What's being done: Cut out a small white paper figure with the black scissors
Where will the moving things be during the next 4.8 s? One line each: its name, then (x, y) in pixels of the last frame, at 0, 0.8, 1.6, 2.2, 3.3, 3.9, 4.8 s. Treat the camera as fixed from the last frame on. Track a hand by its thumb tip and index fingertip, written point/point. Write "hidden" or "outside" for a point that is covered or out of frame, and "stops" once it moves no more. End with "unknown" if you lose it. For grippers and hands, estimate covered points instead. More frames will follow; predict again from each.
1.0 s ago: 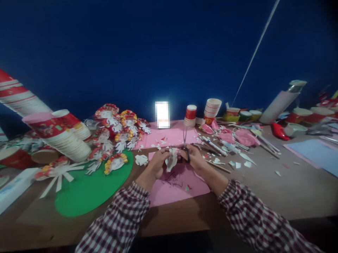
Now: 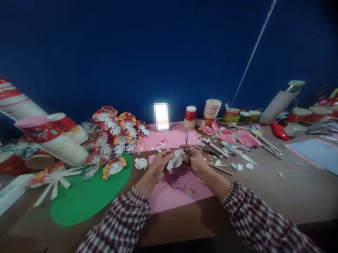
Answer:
black scissors: (187, 148) (186, 149) (184, 151) (184, 151) (199, 141) (186, 148) (175, 156)
small white paper figure: (175, 160) (175, 161) (175, 162) (174, 162) (153, 150) (166, 157) (168, 157)
left hand: (176, 154)/(177, 153) (176, 156)/(174, 156) (177, 157)/(178, 157) (178, 157)/(178, 159) (154, 143)/(152, 144) (169, 149)/(168, 151) (170, 150)/(169, 151)
right hand: (180, 156)/(181, 147) (178, 157)/(180, 147) (176, 160)/(178, 149) (176, 160)/(178, 148) (194, 141)/(191, 140) (180, 150)/(180, 149) (170, 162)/(168, 161)

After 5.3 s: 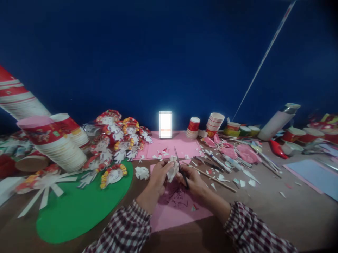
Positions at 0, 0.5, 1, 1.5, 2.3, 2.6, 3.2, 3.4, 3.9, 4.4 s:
small white paper figure: (173, 169) (173, 169) (173, 169) (173, 170) (171, 170) (171, 171) (170, 172) (170, 172) (167, 174) (166, 173)
right hand: (176, 177)/(172, 173) (176, 176)/(172, 172) (176, 176)/(172, 172) (177, 176)/(173, 174) (176, 177)/(178, 179) (176, 177)/(174, 177) (177, 179)/(178, 179) (177, 179)/(179, 180) stops

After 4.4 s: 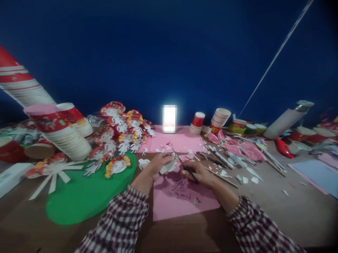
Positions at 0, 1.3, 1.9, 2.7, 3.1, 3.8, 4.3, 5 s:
small white paper figure: (170, 166) (172, 160) (171, 160) (170, 160) (169, 160) (171, 162) (170, 159) (172, 158)
left hand: (178, 158)/(176, 158) (180, 159)/(174, 158) (179, 158)/(174, 158) (178, 157)/(174, 159) (178, 156)/(175, 158) (176, 157)/(174, 160) (177, 156)/(171, 154) (178, 157)/(174, 150)

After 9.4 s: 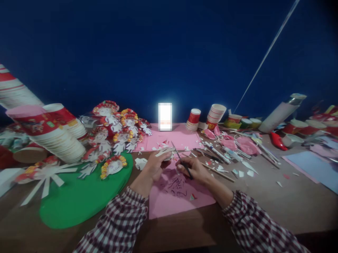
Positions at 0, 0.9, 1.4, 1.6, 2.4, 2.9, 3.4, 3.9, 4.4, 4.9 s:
black scissors: (181, 160) (179, 165) (180, 165) (180, 164) (180, 165) (179, 166) (182, 158) (187, 156) (188, 156) (190, 153)
small white paper figure: (165, 153) (164, 154) (164, 155) (164, 154) (163, 155) (161, 155) (163, 156) (171, 161) (171, 160) (176, 155)
left hand: (173, 152)/(170, 150) (170, 156)/(169, 153) (171, 156)/(169, 154) (171, 156)/(169, 154) (171, 157)/(169, 154) (170, 158)/(167, 154) (170, 157)/(169, 152) (175, 161)/(176, 158) (175, 162)/(175, 159) (181, 163)/(180, 157)
right hand: (177, 168)/(179, 170) (176, 172)/(180, 174) (175, 172)/(178, 174) (176, 171)/(178, 173) (175, 173)/(180, 175) (176, 175)/(182, 178) (178, 163)/(178, 164) (181, 163)/(180, 159) (182, 162)/(180, 158) (182, 161)/(182, 153)

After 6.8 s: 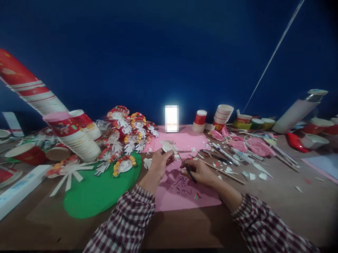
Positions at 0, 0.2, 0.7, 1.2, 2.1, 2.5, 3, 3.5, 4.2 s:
left hand: (175, 150)/(172, 150) (178, 152)/(175, 151) (180, 154)/(176, 154) (180, 154)/(177, 153) (180, 155)/(176, 154) (180, 154)/(176, 154) (180, 155)/(176, 153) (180, 156)/(175, 153) (177, 154)/(174, 152)

